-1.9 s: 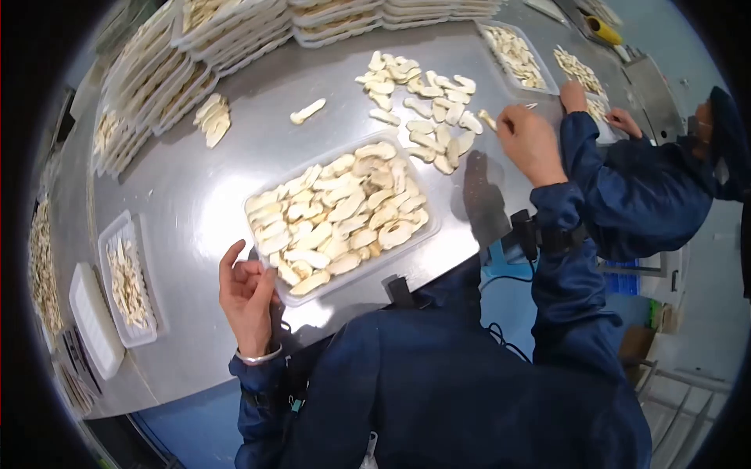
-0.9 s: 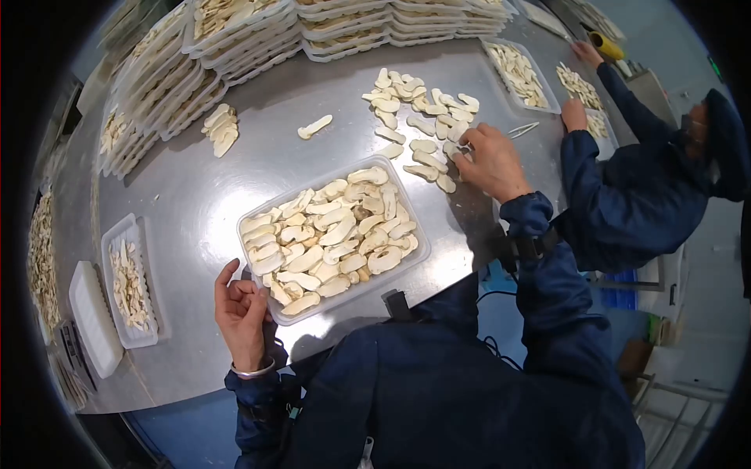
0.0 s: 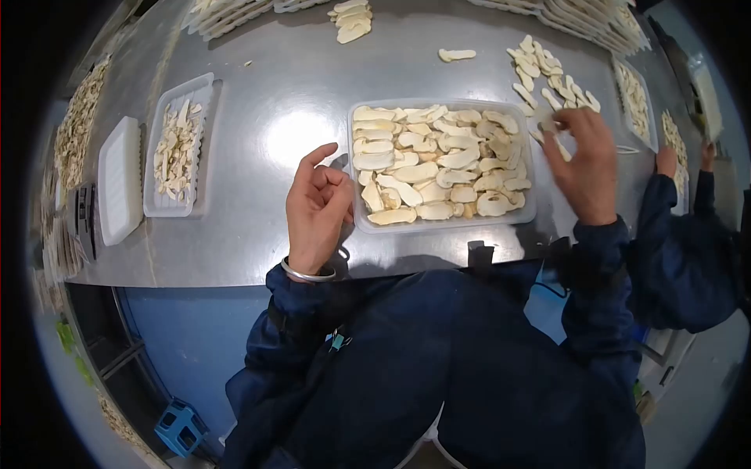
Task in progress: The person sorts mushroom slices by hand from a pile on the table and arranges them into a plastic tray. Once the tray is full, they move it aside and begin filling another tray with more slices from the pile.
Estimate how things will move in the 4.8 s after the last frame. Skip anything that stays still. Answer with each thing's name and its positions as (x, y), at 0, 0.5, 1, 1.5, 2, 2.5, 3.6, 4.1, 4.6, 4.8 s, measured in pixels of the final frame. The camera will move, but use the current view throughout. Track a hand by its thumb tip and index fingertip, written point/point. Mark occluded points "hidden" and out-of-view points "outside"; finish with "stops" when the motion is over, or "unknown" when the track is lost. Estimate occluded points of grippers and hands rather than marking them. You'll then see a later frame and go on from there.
oval cream mushroom slice: (548, 125) (494, 136) (433, 152) (372, 171) stops
broad cream mushroom slice: hidden hidden hidden hidden (548, 118) (549, 122) (419, 186) (373, 185) stops
right hand: (548, 136)/(560, 123) (386, 188)/(384, 174) (405, 173)/(407, 158) (586, 121)/(585, 119) (563, 125)/(561, 110) (562, 133)/(567, 122) (442, 201)/(440, 179) (397, 198)/(389, 180) (570, 111)/(573, 101) (627, 114)/(625, 112)

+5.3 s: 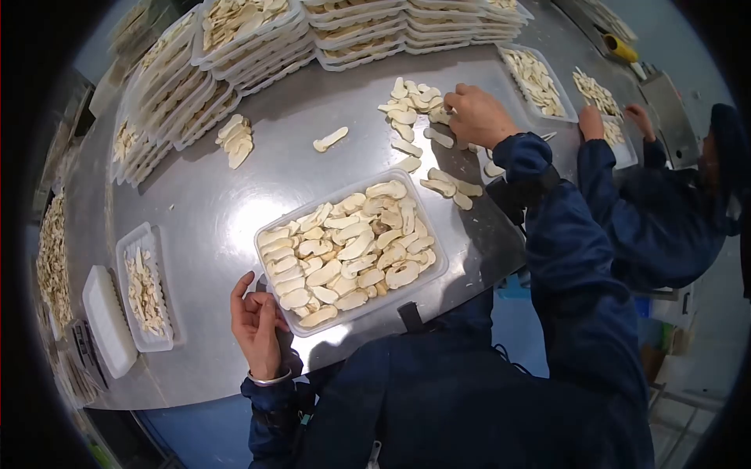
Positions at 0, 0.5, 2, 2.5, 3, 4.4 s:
oblong cream mushroom slice: hidden (468, 111) (407, 252) (299, 303) hidden (296, 298)
right hand: (457, 117)/(453, 109) (479, 128)/(472, 112) (417, 258)/(417, 244) (312, 314)/(300, 306) (330, 270)/(324, 259) (437, 112)/(444, 103)

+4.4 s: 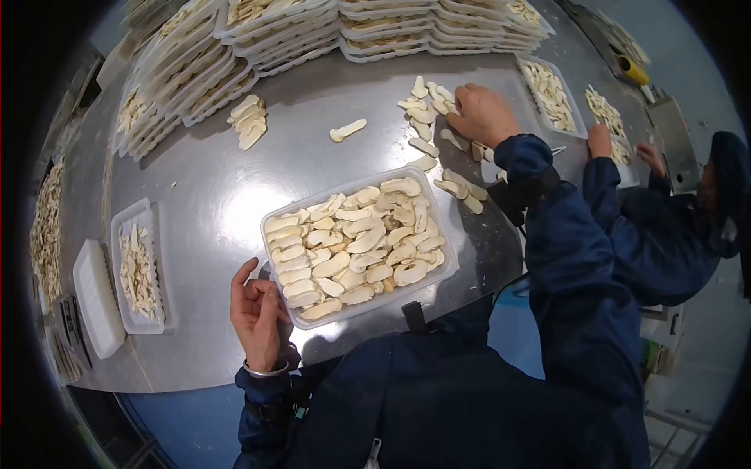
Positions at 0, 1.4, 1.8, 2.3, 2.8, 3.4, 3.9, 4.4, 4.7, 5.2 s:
short cream mushroom slice: hidden (463, 233) (344, 300) (307, 306) stops
small oval mushroom slice: hidden hidden hidden hidden hidden hidden hidden (507, 179) (514, 208) (516, 207)
right hand: (456, 114)/(464, 107) (467, 244)/(473, 233) (357, 313)/(350, 300) (321, 317)/(314, 307) (376, 255)/(376, 237) (473, 118)/(476, 118) (461, 118)/(464, 117) (512, 196)/(511, 192) (534, 214)/(536, 207) (520, 216)/(527, 209)

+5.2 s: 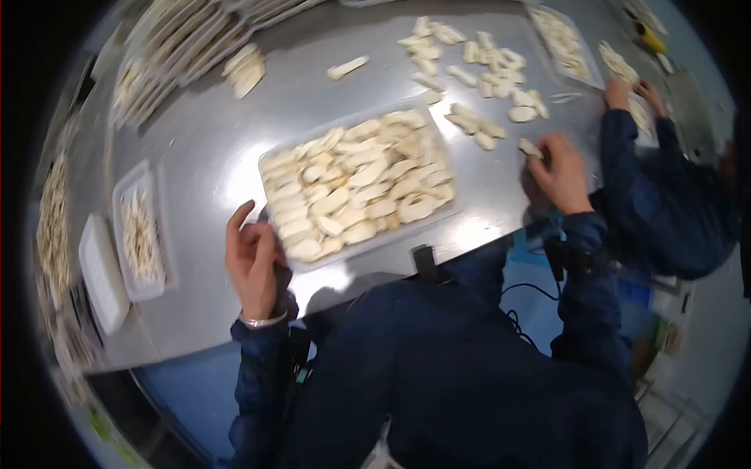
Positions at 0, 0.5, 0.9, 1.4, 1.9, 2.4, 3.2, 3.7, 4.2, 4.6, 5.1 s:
small oval mushroom slice: (530, 148) (326, 249) (306, 257) stops
long mushroom slice: (465, 113) (465, 113) (465, 113) (465, 113) (465, 113) (465, 113) (467, 104) (475, 94) (475, 93) (476, 95) (332, 131)
wide-capped mushroom slice: (522, 114) (522, 114) (522, 114) (522, 114) (522, 114) (517, 120) hidden hidden hidden hidden (499, 116)
left hand: (269, 230)/(253, 204) (269, 230)/(254, 203) (269, 231)/(254, 203) (270, 230)/(254, 202) (229, 274)/(211, 253) (250, 289)/(233, 271) stops
right hand: (536, 156)/(542, 149) (339, 256)/(334, 241) (320, 262)/(315, 250) (530, 103)/(533, 101) (505, 139)/(503, 121) (525, 136)/(527, 128) (489, 115)/(494, 108) (492, 100)/(497, 98) (491, 102)/(494, 94) (489, 103)/(495, 97) (351, 130)/(346, 116)

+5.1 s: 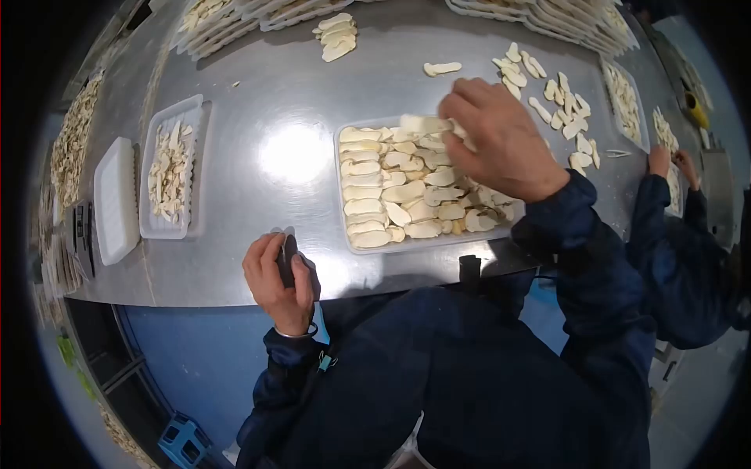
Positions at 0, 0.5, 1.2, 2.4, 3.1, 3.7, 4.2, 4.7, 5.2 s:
long mushroom slice: (425, 124) (397, 128) stops
long knob-ended mushroom slice: (442, 68) (442, 68) (442, 68) (456, 69) (472, 84) (406, 136) (393, 142) stops
right hand: (456, 131)/(457, 117) (422, 133)/(423, 120) (492, 62)/(487, 46) (476, 72)/(477, 67) (489, 88)/(495, 83) (432, 141)/(434, 128) (417, 146)/(417, 130) (448, 126)/(451, 105) (614, 145)/(613, 146)

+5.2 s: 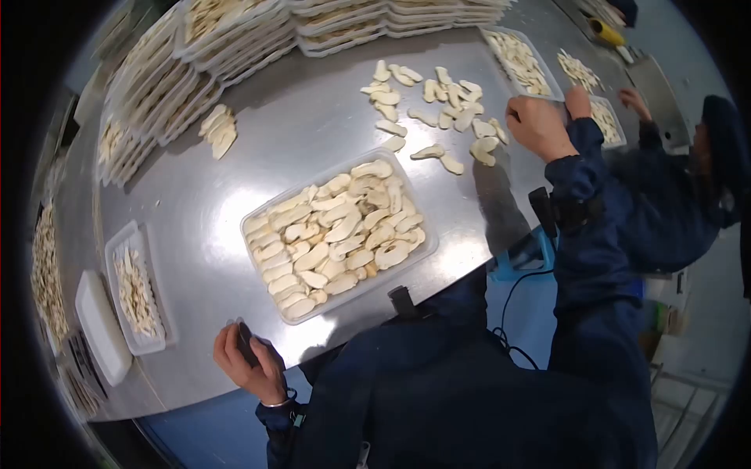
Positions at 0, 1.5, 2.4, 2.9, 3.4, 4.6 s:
curved mushroom slice: hidden hidden (399, 75) (402, 74) hidden (449, 181)
right hand: (512, 114)/(512, 116) (413, 90)/(408, 81) (405, 82)/(418, 82) (411, 78)/(415, 69) (404, 75)/(409, 68) (461, 189)/(465, 176)

